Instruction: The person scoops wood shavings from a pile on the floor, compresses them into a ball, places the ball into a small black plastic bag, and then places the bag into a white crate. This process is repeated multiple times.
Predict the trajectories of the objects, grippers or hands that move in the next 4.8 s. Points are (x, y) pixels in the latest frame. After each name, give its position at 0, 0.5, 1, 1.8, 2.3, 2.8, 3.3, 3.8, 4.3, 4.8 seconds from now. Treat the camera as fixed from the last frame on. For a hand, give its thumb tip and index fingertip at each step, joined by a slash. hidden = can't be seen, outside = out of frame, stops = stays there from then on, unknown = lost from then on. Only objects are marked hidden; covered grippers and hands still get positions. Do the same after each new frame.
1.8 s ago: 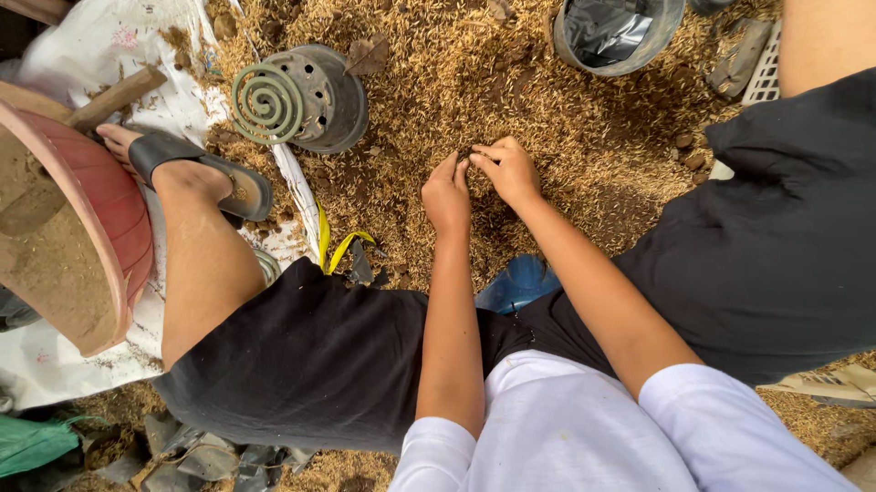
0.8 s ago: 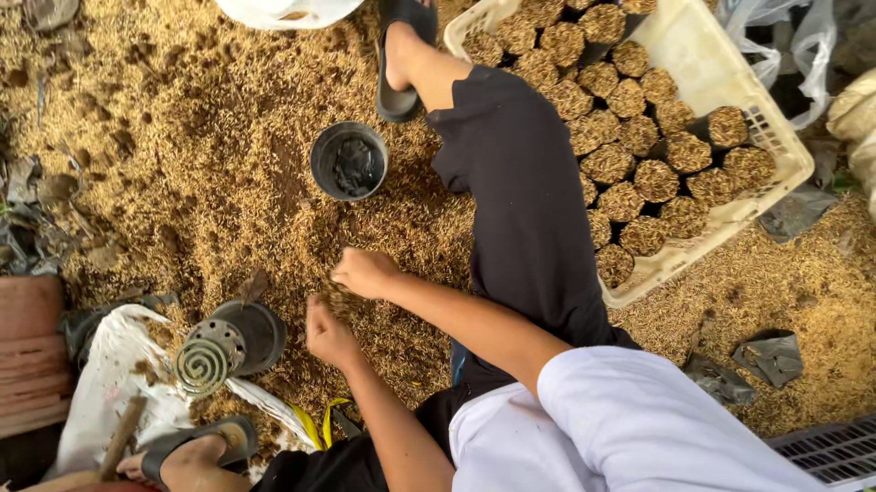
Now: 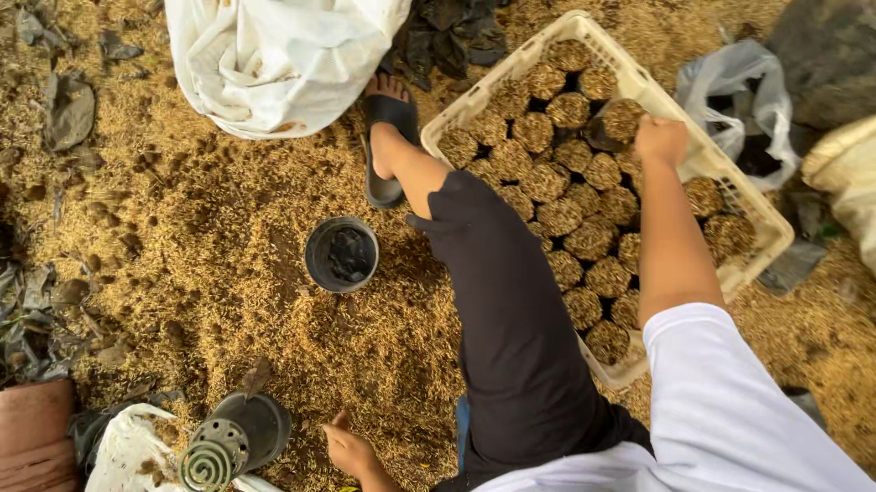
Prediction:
small black plastic planting bag: (617, 123) (621, 119) (573, 108) hidden hidden hidden hidden hidden hidden hidden
small black plastic planting bag: hidden hidden hidden (378, 214) (361, 315) (354, 343) (361, 320) (373, 312) (377, 308) (355, 334)
left hand: (320, 417)/(340, 402) (338, 414)/(354, 404) (364, 369)/(336, 361) (388, 364)/(363, 359) (357, 345)/(339, 345) (337, 356)/(315, 368) (336, 357)/(326, 351) (341, 358)/(327, 351) (347, 356)/(333, 350) (350, 364)/(338, 358)

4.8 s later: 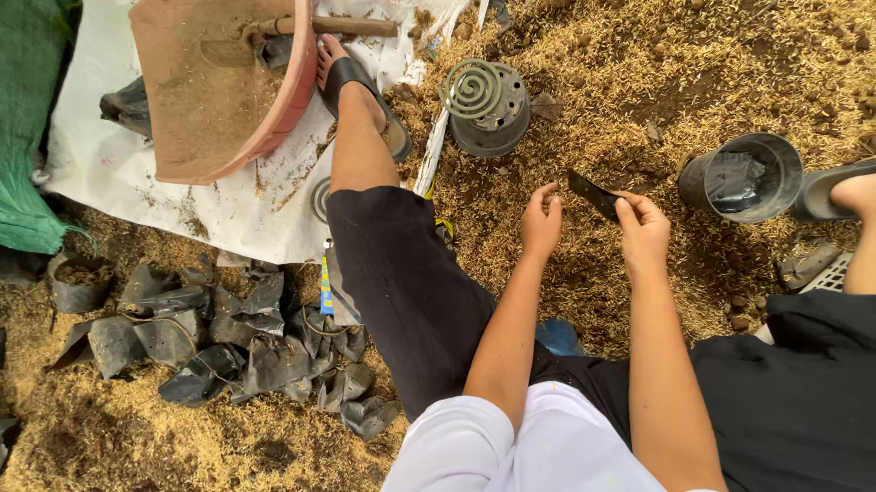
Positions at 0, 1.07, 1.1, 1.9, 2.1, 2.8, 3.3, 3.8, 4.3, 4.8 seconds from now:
small black plastic planting bag: (594, 195) (594, 217) (594, 219) (599, 223) (595, 216) (607, 195) (605, 202) (603, 202) (591, 202) (608, 205)
left hand: (559, 197)/(555, 180) (597, 221)/(595, 206) (595, 221)/(595, 206) (596, 216)/(596, 210) (588, 220)/(590, 217) (568, 199)/(576, 189) (562, 208)/(586, 177) (576, 192)/(581, 180) (570, 196)/(584, 176) (582, 201)/(597, 174)
right hand: (621, 202)/(616, 196) (604, 211)/(600, 207) (604, 212)/(600, 208) (611, 211)/(612, 206) (607, 213)/(615, 205) (630, 212)/(636, 206) (628, 215)/(634, 197) (632, 207)/(626, 207) (616, 224)/(634, 198) (610, 217)/(634, 192)

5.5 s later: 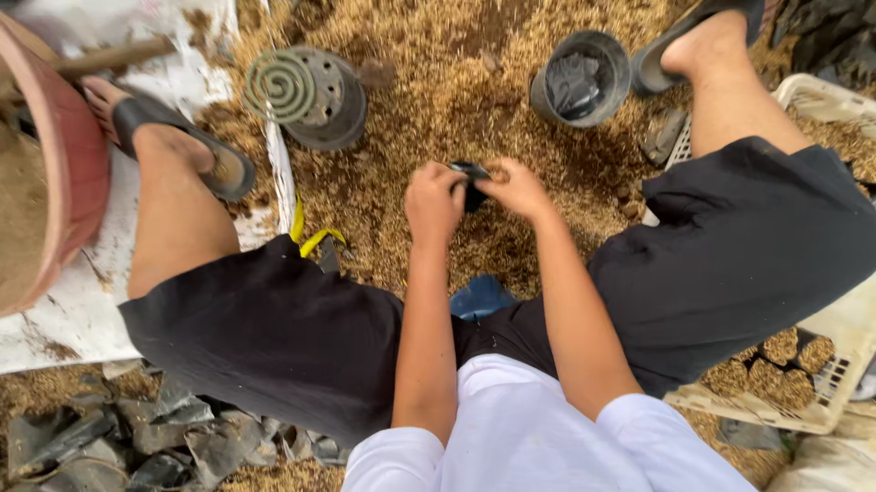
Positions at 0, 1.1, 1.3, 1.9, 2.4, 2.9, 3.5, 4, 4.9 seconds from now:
small black plastic planting bag: (469, 184) (397, 186) (408, 186) (455, 187) (445, 178) (395, 176) (472, 185) (462, 186) (459, 199)
left hand: (456, 181)/(456, 175) (389, 197)/(380, 184) (399, 199)/(391, 180) (447, 192)/(442, 164) (434, 194)/(430, 163) (391, 195)/(374, 166) (459, 199)/(459, 165) (461, 194)/(451, 165) (417, 224)/(392, 218)
right hand: (483, 177)/(491, 170) (420, 253)/(423, 196) (440, 230)/(424, 207) (460, 158)/(459, 154) (481, 181)/(489, 189) (408, 229)/(422, 178) (500, 137)/(496, 138) (465, 180)/(465, 167) (479, 233)/(494, 216)

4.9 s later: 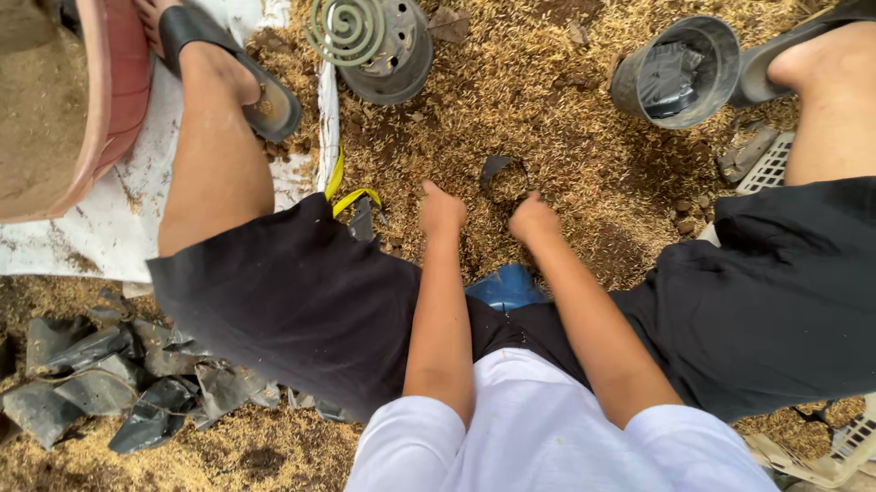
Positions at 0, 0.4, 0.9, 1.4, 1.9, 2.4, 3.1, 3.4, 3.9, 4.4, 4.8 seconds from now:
left hand: (453, 196)/(428, 184) (486, 216)/(488, 205) (504, 165)/(499, 141) (474, 230)/(455, 239) (485, 243)/(482, 237) (480, 193)/(490, 162) (490, 164)/(493, 150) (488, 162)/(494, 154) (494, 166)/(488, 164) (499, 160)/(488, 163) (497, 162)/(481, 164)
right hand: (516, 216)/(533, 201) (488, 210)/(492, 194) (554, 205)/(560, 190) (530, 258)/(540, 258) (480, 229)/(486, 215) (523, 183)/(522, 165) (512, 207)/(509, 166) (507, 210)/(510, 171) (503, 198)/(501, 182) (502, 195)/(503, 180) (495, 192)/(497, 179)

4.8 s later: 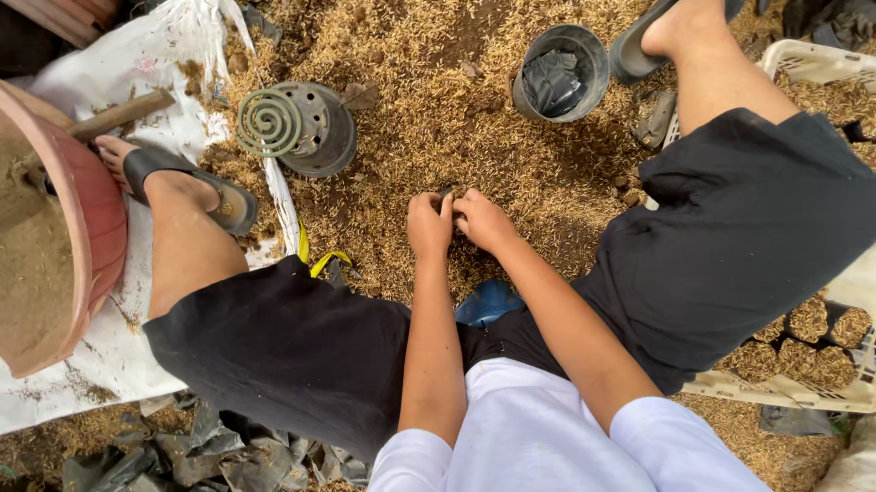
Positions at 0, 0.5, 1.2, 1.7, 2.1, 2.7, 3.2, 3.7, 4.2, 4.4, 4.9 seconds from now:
small black plastic planting bag: (450, 206) (440, 214) (420, 201) (438, 202) (447, 209) (376, 214) (415, 225) (457, 203) (456, 198) (456, 199) (454, 208)
left hand: (449, 195)/(437, 201) (445, 200)/(424, 191) (422, 192)/(412, 183) (435, 195)/(433, 189) (448, 201)/(432, 191) (358, 223)/(351, 215) (398, 222)/(392, 219) (443, 197)/(433, 191) (439, 191)/(437, 196) (434, 191)/(430, 189) (451, 183)/(449, 181)
right hand: (457, 221)/(455, 210) (451, 218)/(444, 214) (439, 189)/(424, 182) (442, 179)/(430, 186) (516, 30)/outside (391, 210)/(393, 161) (451, 244)/(439, 245) (470, 165)/(462, 169) (472, 159)/(463, 166) (473, 181)/(477, 164) (464, 239)/(454, 194)

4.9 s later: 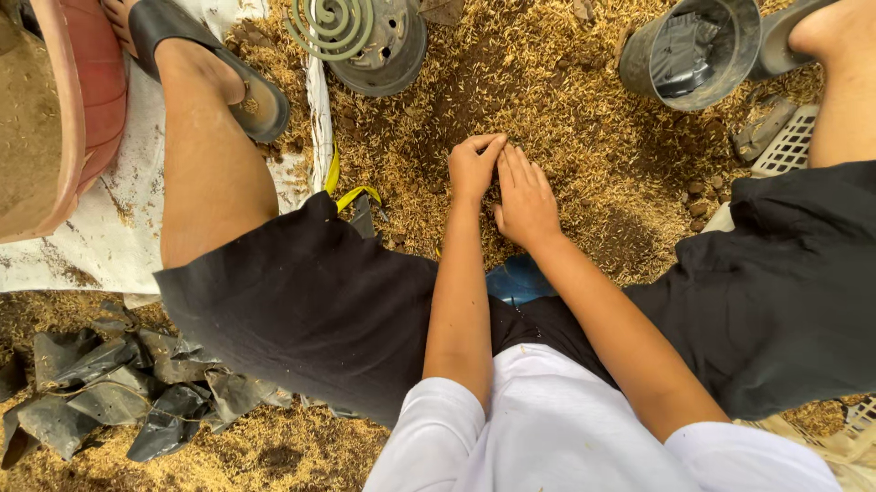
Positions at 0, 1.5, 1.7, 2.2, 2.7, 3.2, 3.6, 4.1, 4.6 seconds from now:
left hand: (504, 135)/(502, 132) (474, 109)/(488, 116) (494, 124)/(506, 125) (474, 133)/(480, 125) (506, 145)/(506, 141) (458, 139)/(466, 166) (493, 155)/(483, 165) (491, 152)/(476, 151) (500, 170)/(481, 151)
right hand: (500, 201)/(505, 149) (518, 148)/(526, 127) (493, 172)/(519, 169) (486, 206)/(509, 162) (496, 216)/(506, 163) (503, 200)/(502, 161) (501, 221)/(496, 169) (536, 133)/(525, 108) (538, 180)/(522, 162)

